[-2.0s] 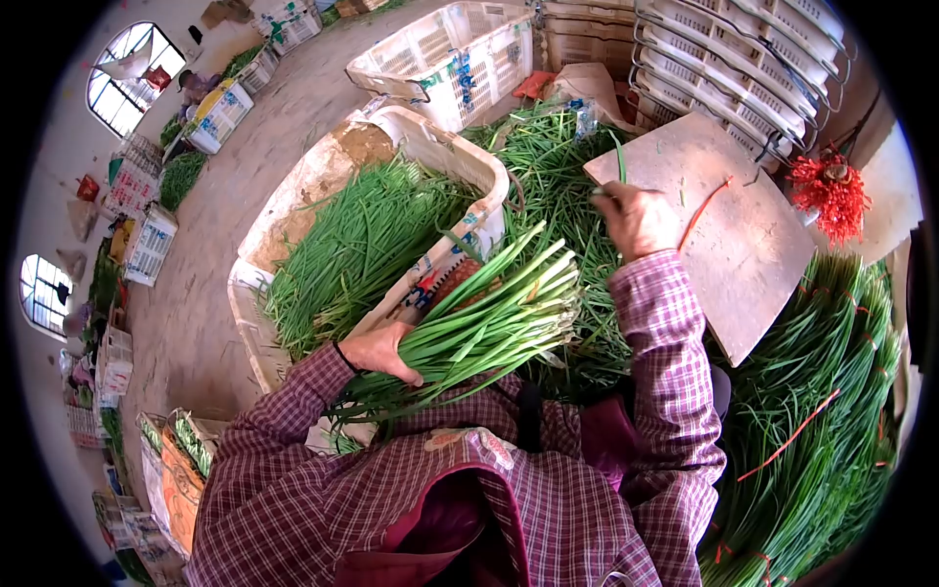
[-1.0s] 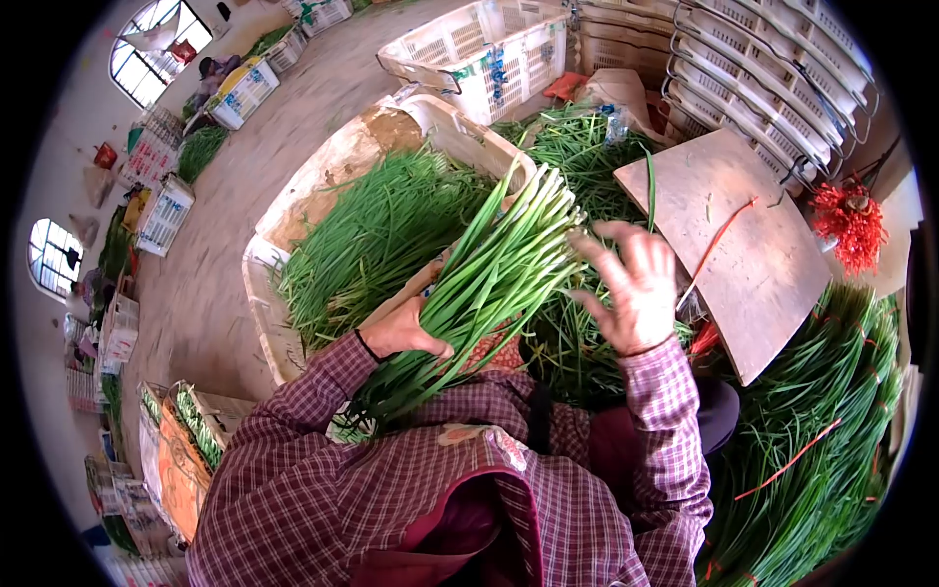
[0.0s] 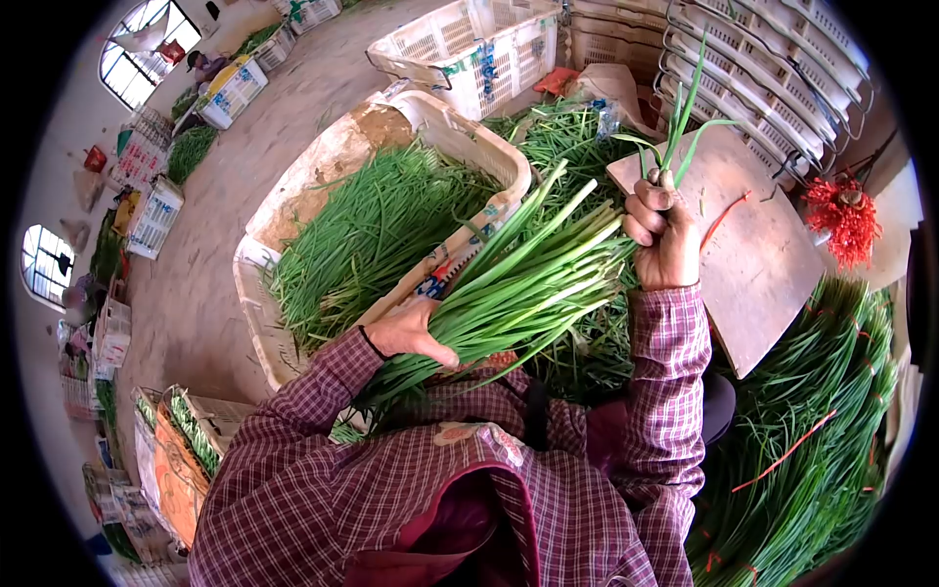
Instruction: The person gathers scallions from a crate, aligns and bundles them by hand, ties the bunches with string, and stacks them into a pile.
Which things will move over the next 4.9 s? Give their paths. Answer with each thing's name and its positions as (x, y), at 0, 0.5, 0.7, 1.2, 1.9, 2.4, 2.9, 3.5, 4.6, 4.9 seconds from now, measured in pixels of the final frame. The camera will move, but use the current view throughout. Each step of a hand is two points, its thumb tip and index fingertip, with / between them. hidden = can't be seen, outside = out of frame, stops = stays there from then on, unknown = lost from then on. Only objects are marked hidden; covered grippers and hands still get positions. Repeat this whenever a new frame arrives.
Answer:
bunch of green scallions: (499, 301) (469, 275) (476, 274) (484, 271) (453, 256) (436, 256) (459, 265) (448, 267) (475, 297) (472, 288)
left hand: (456, 360)/(469, 317) (440, 351)/(448, 275) (448, 352)/(455, 267) (442, 353)/(447, 262) (426, 339)/(444, 289) (420, 336)/(434, 297) (445, 353)/(459, 295) (434, 349)/(445, 286) (453, 365)/(459, 315) (450, 354)/(452, 311)
right hand: (671, 173)/(656, 176) (668, 247)/(681, 233) (560, 264)/(580, 251) (642, 212)/(655, 219) (531, 288)/(549, 290) (668, 310)/(677, 299) (495, 250)/(510, 241) (639, 234)/(624, 241) (546, 241)/(560, 226) (524, 275)/(545, 243)

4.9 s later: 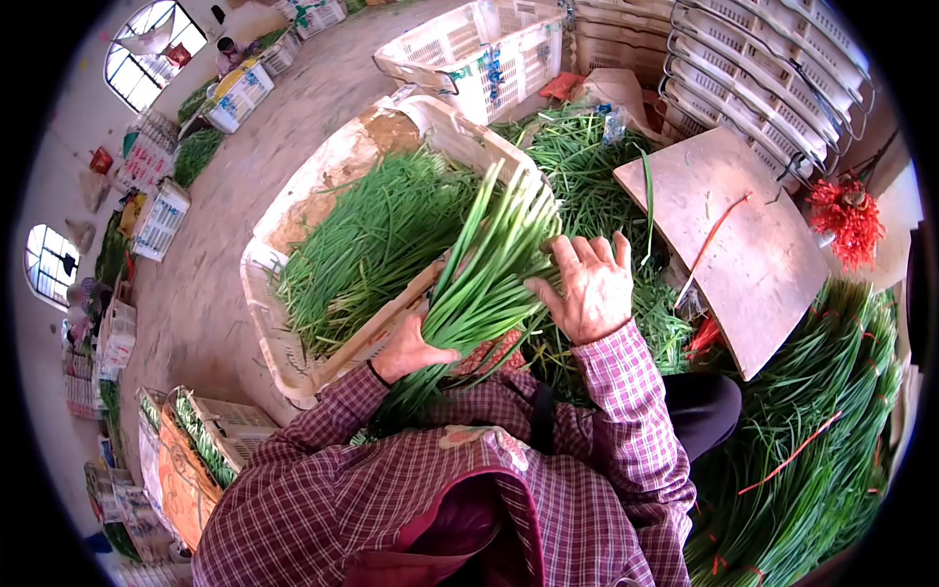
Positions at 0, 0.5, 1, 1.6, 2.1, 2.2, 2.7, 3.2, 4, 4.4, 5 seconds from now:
left hand: (460, 357)/(462, 314) (458, 351)/(456, 311) (458, 364)/(460, 319) (449, 366)/(449, 322) (453, 367)/(453, 325) (452, 368)/(452, 322) (444, 359)/(445, 315) (446, 353)/(444, 313) (445, 355)/(443, 302) stops
right hand: (534, 278)/(554, 245) (551, 282)/(565, 262) (526, 268)/(558, 268) (667, 238)/(677, 234) (548, 252)/(558, 247) (565, 241)/(574, 242) (648, 247)/(651, 240) (554, 287)/(560, 274) (565, 257)/(572, 244) (554, 290)/(561, 272) (527, 284)/(540, 275)

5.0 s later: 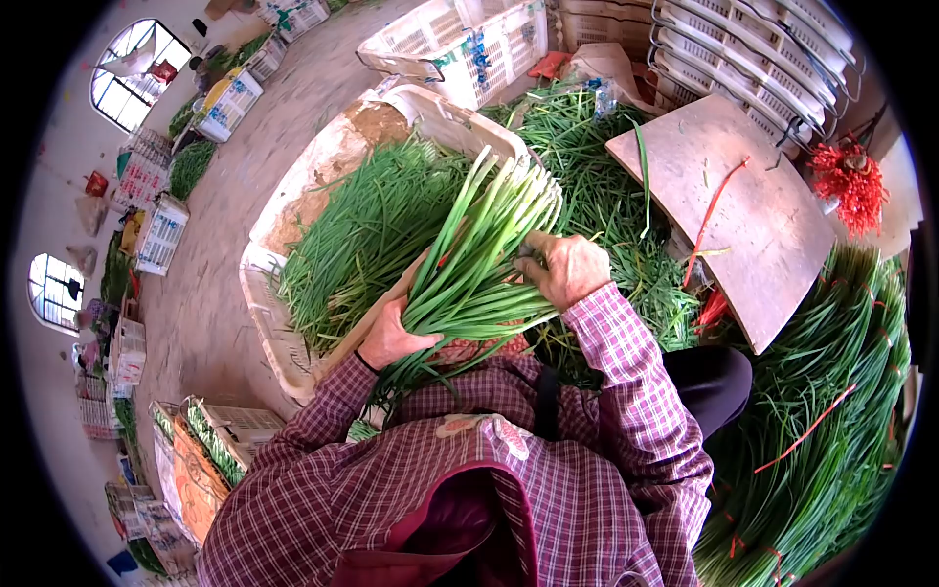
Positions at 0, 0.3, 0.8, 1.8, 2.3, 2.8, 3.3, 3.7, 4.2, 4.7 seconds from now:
bunch of green scallions: (469, 276) (466, 273) (469, 278) (465, 279) (463, 278) (464, 294) (454, 284) (442, 263) (436, 244) (436, 231)
left hand: (443, 340)/(435, 291) (443, 339)/(434, 292) (443, 341)/(433, 289) (446, 340)/(440, 307) (445, 344)/(443, 310) (447, 358)/(451, 314) (435, 354)/(438, 293) (411, 337)/(432, 307) (402, 324)/(431, 309) (416, 312)/(442, 289)
right hand: (518, 265)/(532, 254) (515, 308)/(525, 295) (609, 256)/(614, 254) (498, 267)/(522, 254) (490, 266)/(502, 262) (493, 298)/(501, 291) (688, 222)/(677, 212) (594, 267)/(599, 260) (520, 328)/(530, 315) (561, 288)/(512, 300)

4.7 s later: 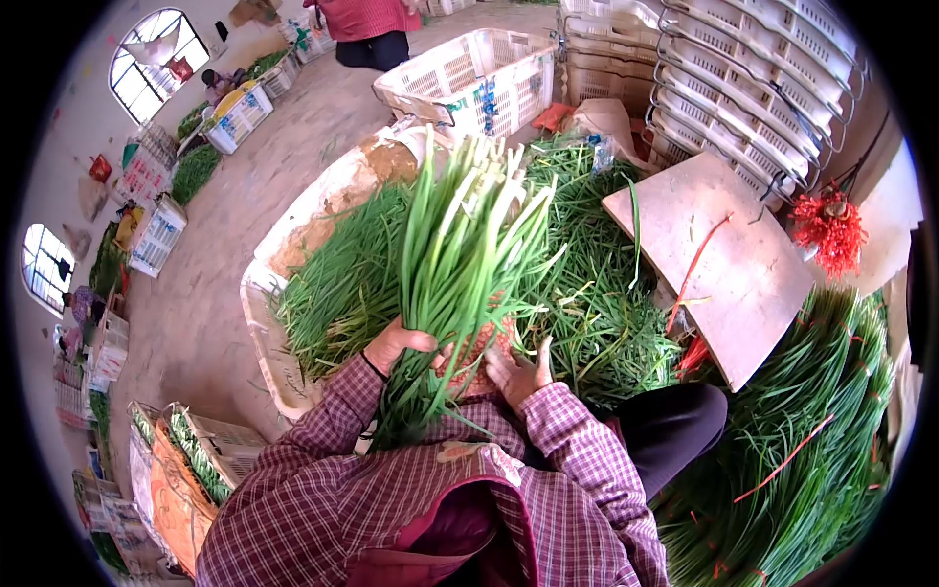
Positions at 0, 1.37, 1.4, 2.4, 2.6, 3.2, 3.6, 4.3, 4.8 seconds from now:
bunch of green scallions: (452, 271) (656, 308) (653, 309) (646, 326) (637, 333) (669, 350) (658, 343) (658, 351) (677, 361)
left hand: (429, 343)/(452, 325) (531, 335)/(540, 330) (533, 343)/(545, 326) (557, 214)/(571, 231) (545, 204)/(552, 224) (365, 107)/(375, 121) (600, 231)/(593, 223) (596, 226)/(587, 226) (534, 151)/(523, 137)
right hand: (556, 330)/(508, 341) (673, 322)/(636, 296) (671, 323)/(634, 297) (671, 357)/(628, 332) (666, 358)/(623, 338) (686, 383)/(644, 372) (679, 390)/(632, 381) (673, 398)/(629, 391) (689, 407)/(649, 396)

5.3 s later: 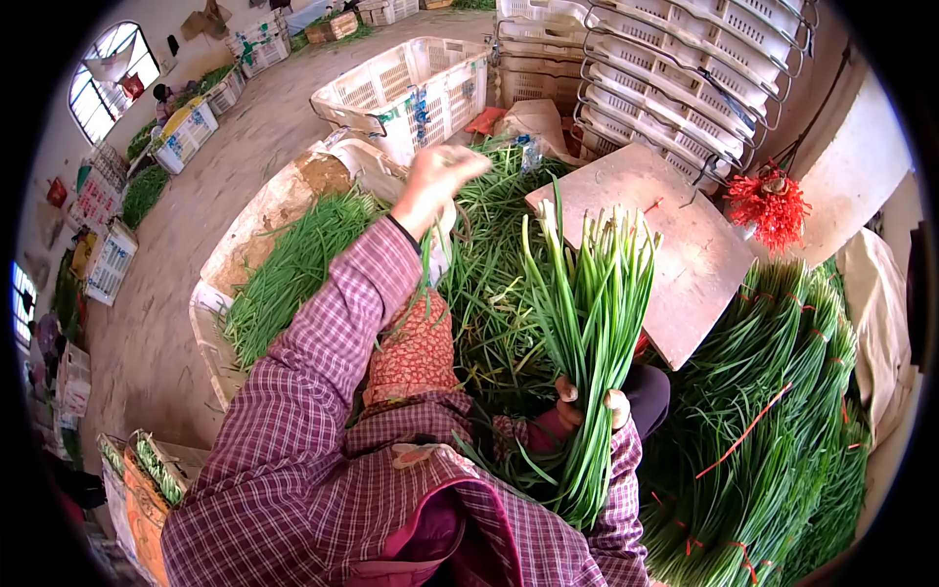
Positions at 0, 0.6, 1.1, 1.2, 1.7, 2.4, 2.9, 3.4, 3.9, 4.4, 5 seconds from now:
bunch of green scallions: (594, 349) (572, 329) (544, 329) (539, 331) (553, 335) (606, 347) (573, 332) (516, 350) (535, 358) (540, 368) (542, 367)
left hand: (480, 165)/(478, 170) (463, 212)/(488, 221) (481, 224)/(497, 231) (481, 227)/(499, 231) (484, 279)/(497, 276) (438, 265)/(437, 262) (483, 276)/(529, 259) (478, 263)/(517, 237) (534, 287)/(559, 263) (517, 265)/(553, 254) (549, 282)/(563, 266)
right hand: (611, 395)/(569, 390) (592, 379)/(550, 371) (560, 372)/(516, 363) (560, 371)/(509, 364) (577, 367)/(532, 369) (621, 384)/(567, 366) (597, 381)/(540, 351) (530, 411)/(541, 347) (579, 294)/(634, 216) (526, 257)/(508, 240) (523, 257)/(520, 251)

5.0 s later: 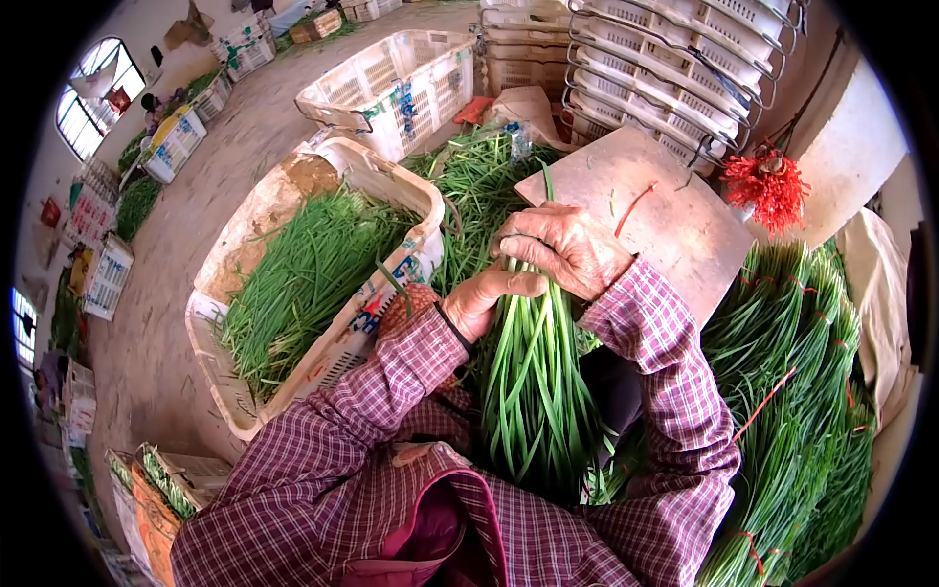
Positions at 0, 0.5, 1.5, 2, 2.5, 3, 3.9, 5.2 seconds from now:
bunch of green scallions: (534, 367) (530, 365) (519, 369) (383, 175) (299, 158) (299, 182) (361, 298) (364, 312)
left hand: (537, 278)/(553, 259) (543, 270)/(558, 256) (542, 285)/(554, 277) (286, 51)/(297, 33) (185, 65)/(195, 41) (164, 91)/(172, 62) (450, 369)/(450, 362) (487, 381)/(491, 379)
right hand: (508, 254)/(505, 247) (562, 286)/(565, 258) (516, 229)/(527, 225) (510, 283)/(507, 242) (539, 279)/(536, 269) (388, 310)/(372, 248) (500, 351)/(495, 337) (384, 317)/(381, 308)

